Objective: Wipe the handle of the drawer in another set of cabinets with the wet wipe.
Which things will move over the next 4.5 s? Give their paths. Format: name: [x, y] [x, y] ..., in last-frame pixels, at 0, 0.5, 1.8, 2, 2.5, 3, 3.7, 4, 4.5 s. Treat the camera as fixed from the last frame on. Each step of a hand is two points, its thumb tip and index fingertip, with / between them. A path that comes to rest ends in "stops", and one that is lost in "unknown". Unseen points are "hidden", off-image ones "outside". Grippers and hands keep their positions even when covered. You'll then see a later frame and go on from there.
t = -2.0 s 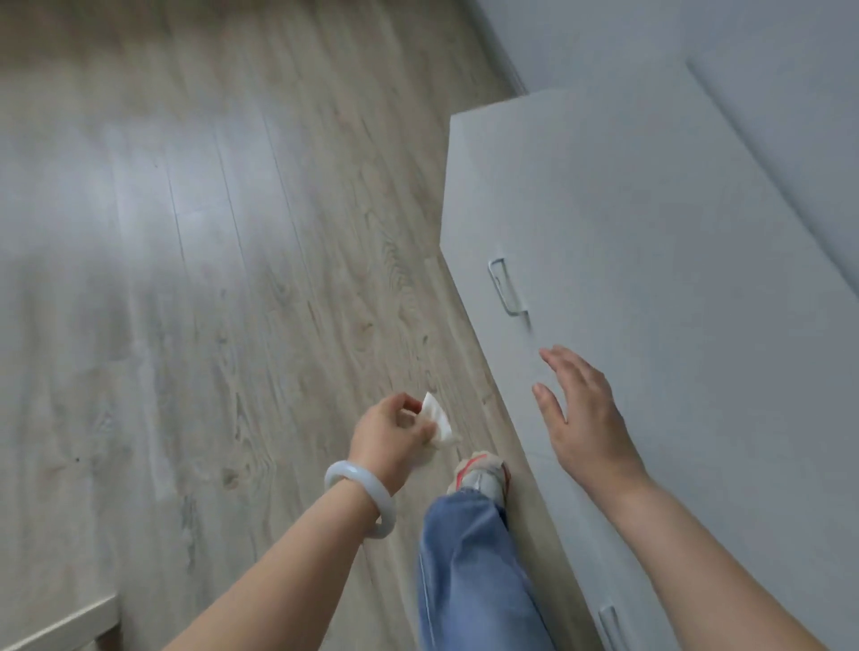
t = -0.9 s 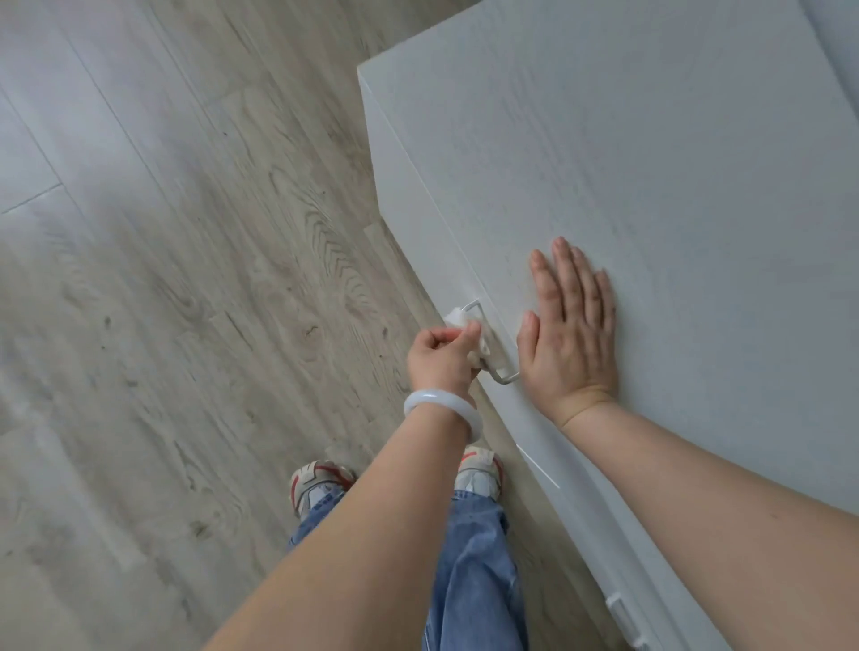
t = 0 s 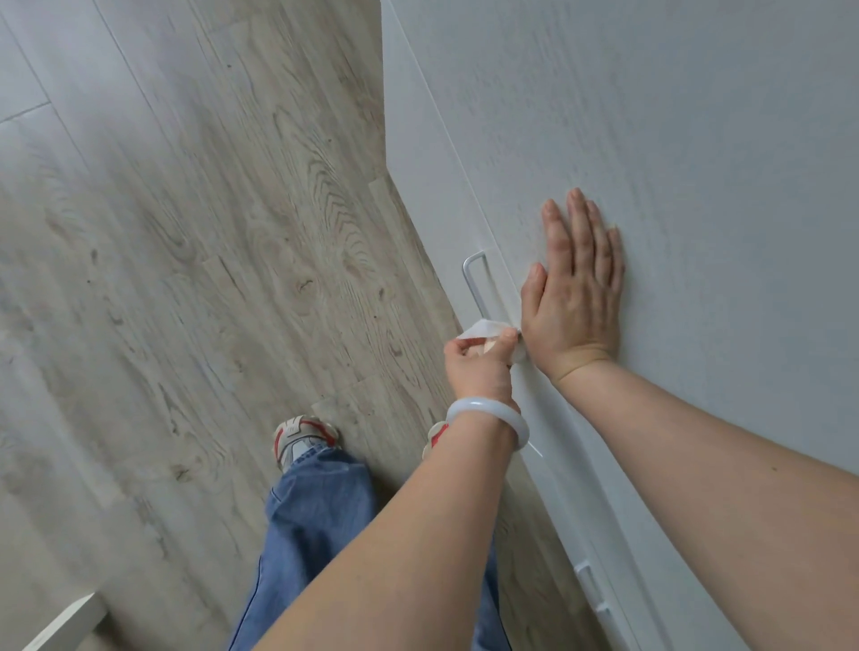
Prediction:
white wet wipe: [487, 336] [472, 311] [469, 263] [474, 258] [465, 250] [467, 282] [487, 305] [473, 271] [472, 264]
left hand: [518, 335]/[491, 338] [495, 312]/[469, 310] [463, 235]/[474, 260] [476, 259]/[475, 261] [467, 259]/[463, 255] [479, 285]/[475, 279] [490, 303]/[488, 298] [478, 272]/[476, 269] [481, 260]/[481, 264]

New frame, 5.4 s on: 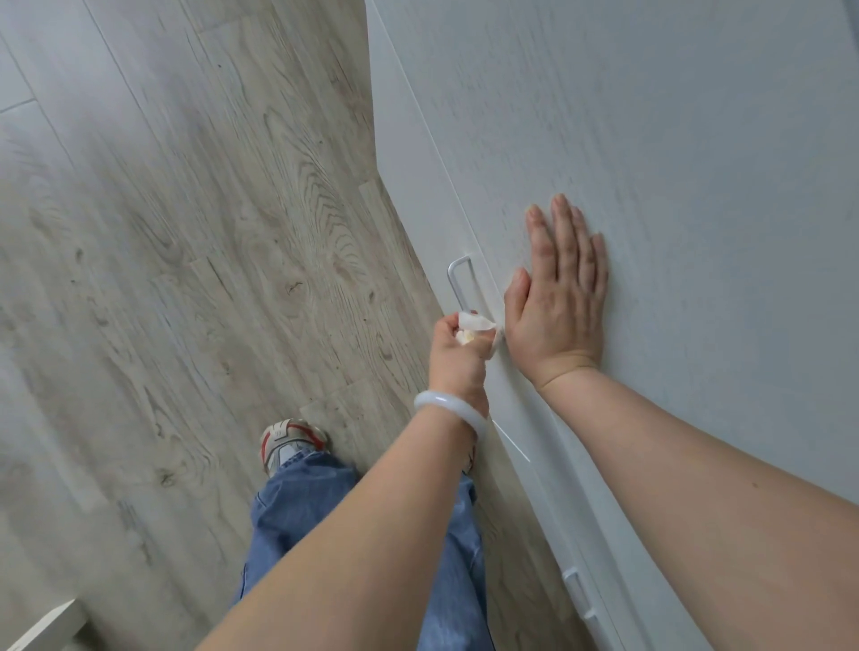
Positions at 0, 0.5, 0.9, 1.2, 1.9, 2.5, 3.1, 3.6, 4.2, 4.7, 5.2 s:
white wet wipe: [476, 330] [461, 263] [471, 301] [480, 319] [456, 250] [456, 269] [479, 324] [456, 276] [454, 282] [449, 275] [416, 271]
left hand: [496, 331]/[479, 318] [453, 253]/[462, 263] [471, 291]/[468, 283] [476, 312]/[469, 303] [462, 247]/[457, 264] [463, 265]/[452, 266] [499, 330]/[469, 317] [463, 256]/[440, 238] [468, 283]/[446, 280] [459, 283]/[451, 272] [410, 286]/[406, 268]

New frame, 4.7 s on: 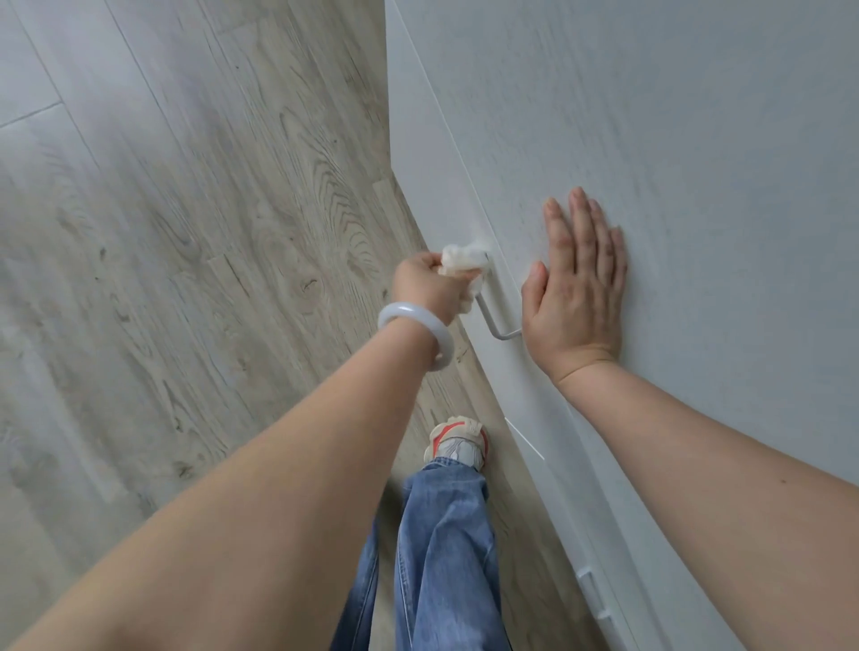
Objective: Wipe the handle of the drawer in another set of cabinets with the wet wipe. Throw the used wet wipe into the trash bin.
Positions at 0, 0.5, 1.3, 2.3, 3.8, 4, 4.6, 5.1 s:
white wet wipe: [464, 268] [431, 265] [473, 273] [457, 299] hidden hidden hidden hidden
left hand: [474, 277]/[467, 266] [425, 281]/[421, 263] [487, 284]/[482, 279] [450, 313]/[455, 313] unknown

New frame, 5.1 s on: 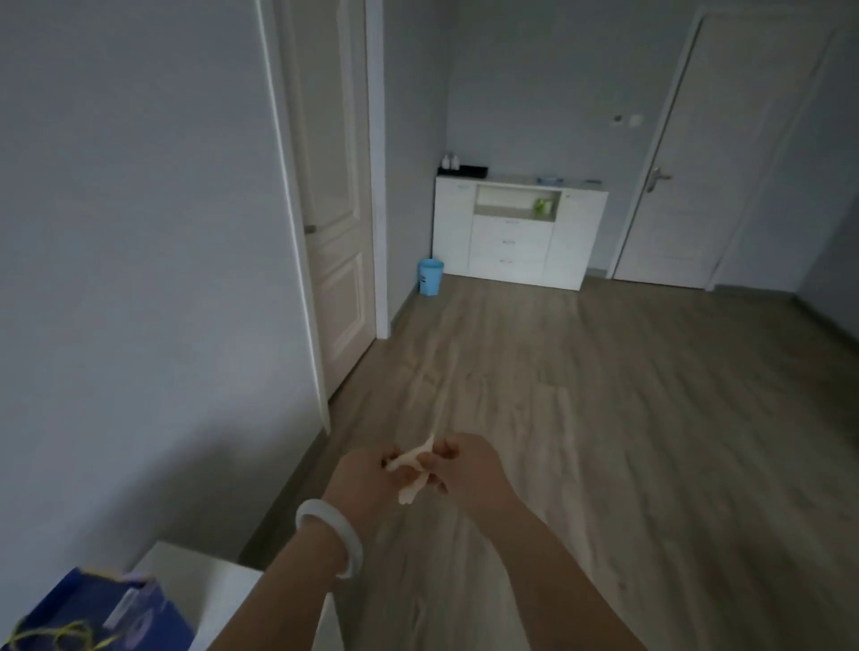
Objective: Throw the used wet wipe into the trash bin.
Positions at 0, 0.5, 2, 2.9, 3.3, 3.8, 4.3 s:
white wet wipe: [413, 466] [514, 314] [491, 201] [464, 190] [463, 191] [450, 200] [440, 216]
left hand: [419, 463]/[414, 476] [511, 319]/[506, 315] [492, 203]/[494, 200] [459, 186]/[461, 191] [458, 187]/[460, 190] [447, 201]/[448, 198] [440, 215]/[436, 217]
right hand: [419, 459]/[422, 472] [520, 311]/[527, 314] [491, 199]/[492, 202] [467, 188]/[466, 189] [465, 190]/[464, 191] [460, 197]/[459, 199] [450, 208]/[449, 211]

